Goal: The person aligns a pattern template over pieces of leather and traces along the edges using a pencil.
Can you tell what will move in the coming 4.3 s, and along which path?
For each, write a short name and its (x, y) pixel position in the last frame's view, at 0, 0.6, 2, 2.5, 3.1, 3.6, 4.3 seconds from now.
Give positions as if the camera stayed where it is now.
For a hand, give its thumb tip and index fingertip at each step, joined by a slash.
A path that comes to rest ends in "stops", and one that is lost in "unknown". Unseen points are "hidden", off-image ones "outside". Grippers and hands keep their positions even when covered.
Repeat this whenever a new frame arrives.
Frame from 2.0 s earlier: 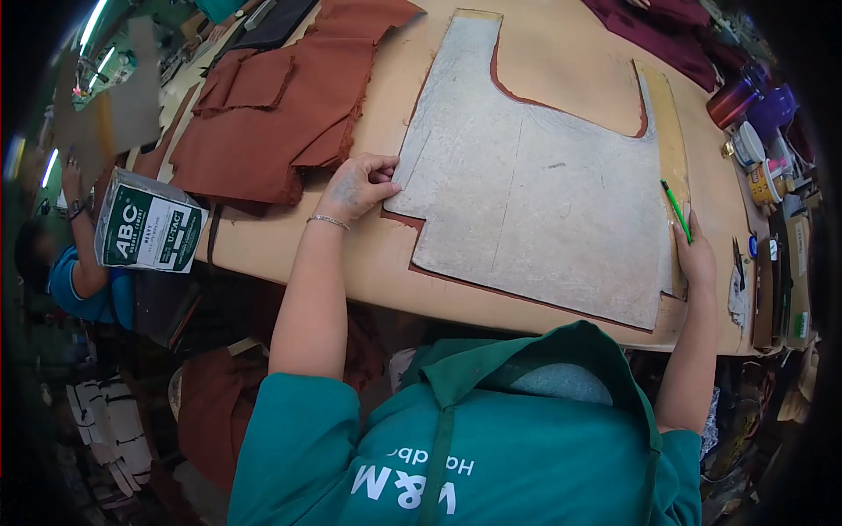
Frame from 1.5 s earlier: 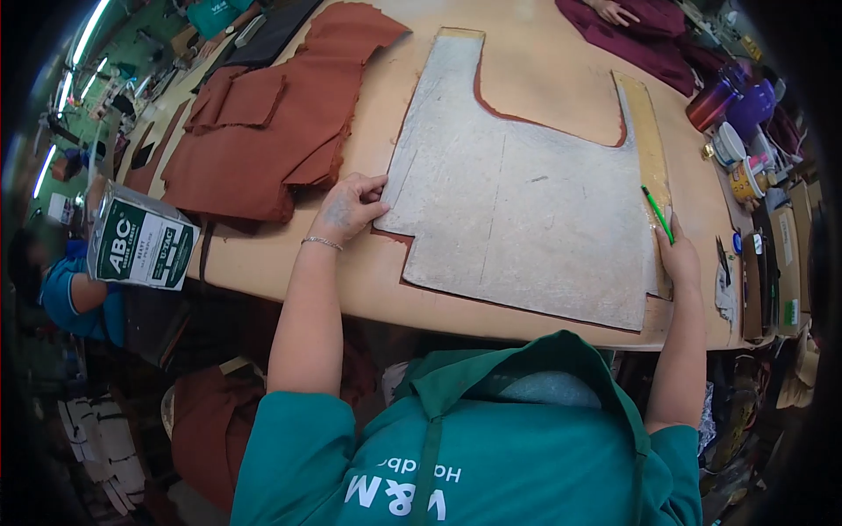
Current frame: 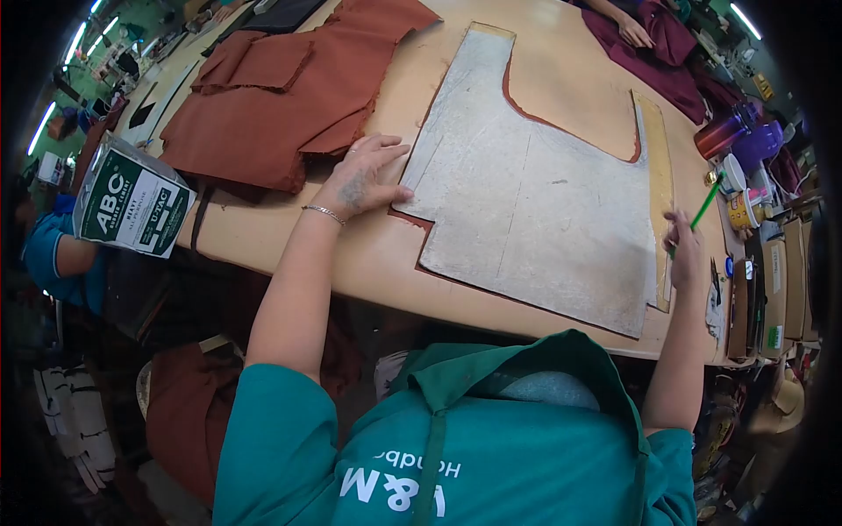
green pencil: (701, 210) (468, 195) (499, 184) (475, 200) (467, 185) (505, 164) (508, 181)
left hand: (405, 197)/(403, 146) (393, 203)/(407, 152) (395, 200)/(408, 153) (432, 266)/(409, 205) (435, 268)/(409, 203) (435, 267)/(410, 204) (433, 232)/(425, 200)
right hand: (678, 212)/(664, 217) (404, 206)/(413, 205) (441, 209)/(453, 210) (421, 235)/(433, 232) (420, 235)/(435, 231) (449, 187)/(463, 191) (460, 189)/(470, 193)

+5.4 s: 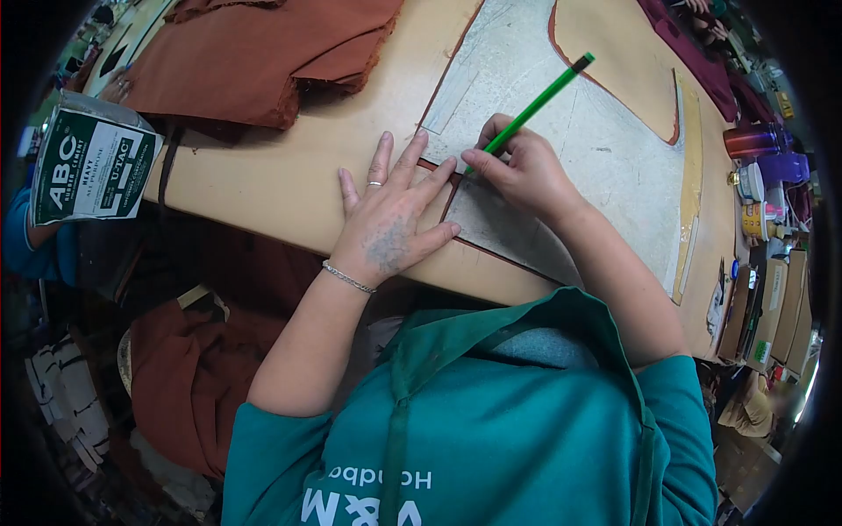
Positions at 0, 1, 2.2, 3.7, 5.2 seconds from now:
green pencil: (529, 113) (537, 263) (641, 311) (677, 328) (690, 347)
left hand: (451, 234)/(451, 164) (460, 214)/(467, 129) (454, 215)/(467, 127) (608, 282)/(643, 226) (633, 303)/(661, 261)
right hand: (465, 157)/(483, 157) (466, 244)/(478, 241) (592, 298)/(596, 299) (641, 325)/(644, 323) (665, 334)/(664, 339)

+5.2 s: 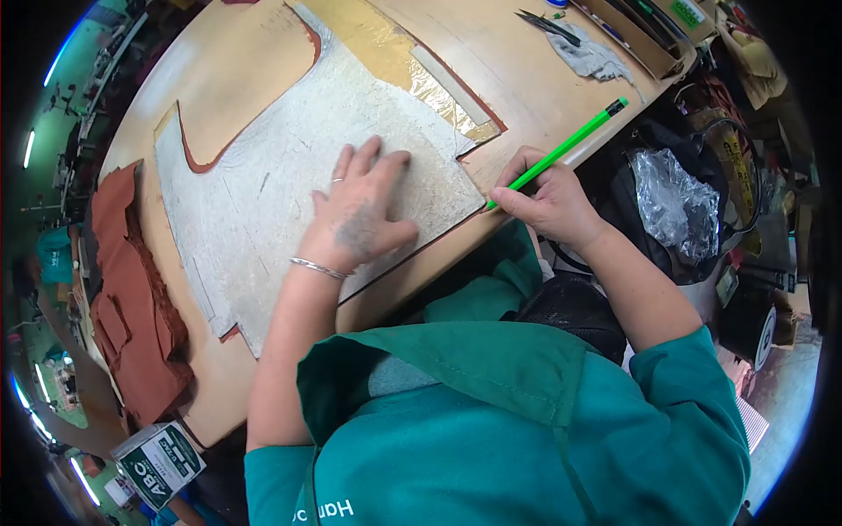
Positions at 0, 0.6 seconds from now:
green pencil: (558, 153) (525, 181)
left hand: (414, 228)/(397, 155) (449, 217)/(420, 157)
right hand: (495, 194)/(511, 192) (470, 219)/(484, 211)

